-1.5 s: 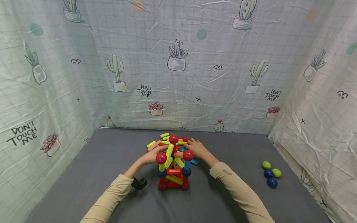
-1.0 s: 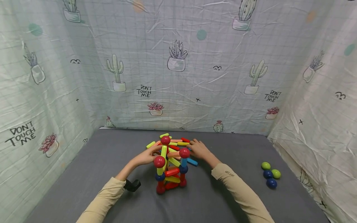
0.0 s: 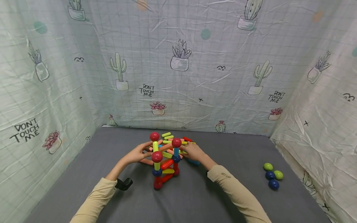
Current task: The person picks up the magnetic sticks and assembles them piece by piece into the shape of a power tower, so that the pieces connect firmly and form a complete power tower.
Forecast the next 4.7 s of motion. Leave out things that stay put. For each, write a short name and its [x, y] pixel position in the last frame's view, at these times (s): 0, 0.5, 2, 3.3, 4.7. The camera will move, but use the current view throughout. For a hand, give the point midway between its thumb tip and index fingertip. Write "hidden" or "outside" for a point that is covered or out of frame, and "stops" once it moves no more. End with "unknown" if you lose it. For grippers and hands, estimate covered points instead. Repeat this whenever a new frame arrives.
magnetic stick and ball tower: [165, 162] [169, 161] [172, 160] stops
short blue magnetic stick: [194, 162] [194, 162] [194, 162] hidden [183, 142]
left hand: [155, 149] [158, 147] [163, 155] [155, 156] [163, 152]
right hand: [180, 154] [189, 151] [172, 159] [183, 160] [181, 144]

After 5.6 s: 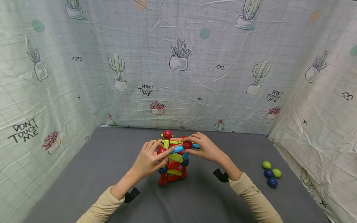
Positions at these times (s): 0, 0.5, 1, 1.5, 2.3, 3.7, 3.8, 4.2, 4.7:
magnetic stick and ball tower: [173, 161] [173, 161] [174, 160] [174, 161] [177, 158] [177, 157] stops
short blue magnetic stick: [177, 149] [175, 148] [175, 149] [171, 147] [170, 141] [170, 139] stops
short blue magnetic stick: [195, 146] [195, 146] [195, 146] [195, 146] [195, 146] [199, 145] [200, 138] [183, 142] [180, 144]
left hand: [169, 153] [164, 153] [160, 170] [159, 159] [162, 143] [170, 152] [170, 152] [171, 151] [172, 148]
right hand: [183, 148] [184, 150] [185, 164] [183, 173] [190, 174] [199, 146] [198, 140] [183, 145] [182, 143]

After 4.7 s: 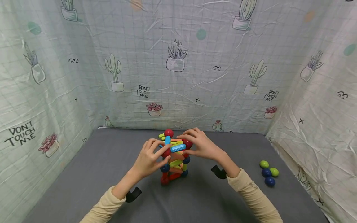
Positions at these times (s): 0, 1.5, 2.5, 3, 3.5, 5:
short blue magnetic stick: [167, 141] [172, 139] [182, 138] stops
short blue magnetic stick: [178, 148] [176, 148] [172, 141] [172, 141] [171, 141] [172, 138]
short lime green magnetic stick: [150, 145] [150, 145] [150, 144] [151, 144] [146, 147] [184, 148]
left hand: [169, 152] [162, 162] [164, 146] [150, 145] [145, 146] [181, 148]
right hand: [180, 147] [188, 166] [181, 168] [193, 143] [191, 144] [192, 145]

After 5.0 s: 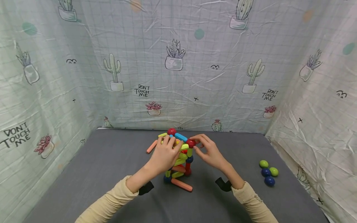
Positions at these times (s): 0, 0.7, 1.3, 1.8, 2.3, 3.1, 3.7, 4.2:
magnetic stick and ball tower: [179, 157] [178, 158] [181, 156] [191, 153] stops
short blue magnetic stick: [181, 137] [181, 138] [185, 136] [198, 135] stops
short blue magnetic stick: [171, 137] [171, 140] [175, 138] [187, 135] stops
short lime green magnetic stick: [184, 147] [180, 147] [183, 146] [194, 143] stops
left hand: [181, 147] [171, 150] [174, 149] [184, 145] [180, 144] [151, 143] [154, 144] [161, 149]
right hand: [191, 144] [191, 146] [193, 146] [203, 145] stops

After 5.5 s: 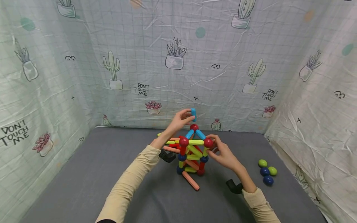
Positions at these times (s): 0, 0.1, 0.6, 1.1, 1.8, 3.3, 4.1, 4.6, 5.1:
short lime green magnetic stick: [160, 134] [160, 134] [160, 134] [160, 134] [161, 133] [148, 134] [203, 127] [211, 132] [210, 132]
left hand: [193, 115] [194, 116] [189, 117] [165, 128] [161, 136] [147, 136] [202, 126] [211, 133] [200, 120]

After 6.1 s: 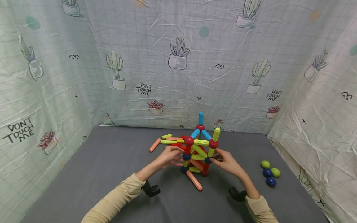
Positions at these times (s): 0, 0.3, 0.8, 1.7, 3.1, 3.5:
magnetic stick and ball tower: [199, 152] [208, 153] [210, 154] stops
short blue magnetic stick: [206, 135] [217, 136] [219, 136] stops
short blue magnetic stick: [195, 134] [205, 134] [207, 135] stops
short blue magnetic stick: [201, 118] [211, 120] [214, 119] stops
short lime green magnetic stick: [201, 142] [212, 143] stops
short lime green magnetic stick: [216, 134] [227, 136] stops
short red magnetic stick: [176, 144] [176, 144] [177, 145] [177, 146] [204, 132] [204, 132]
left hand: [182, 152] [190, 152] [176, 140] [178, 150] [203, 131] [203, 133]
right hand: [208, 155] [218, 157] [224, 151] [227, 146] stops

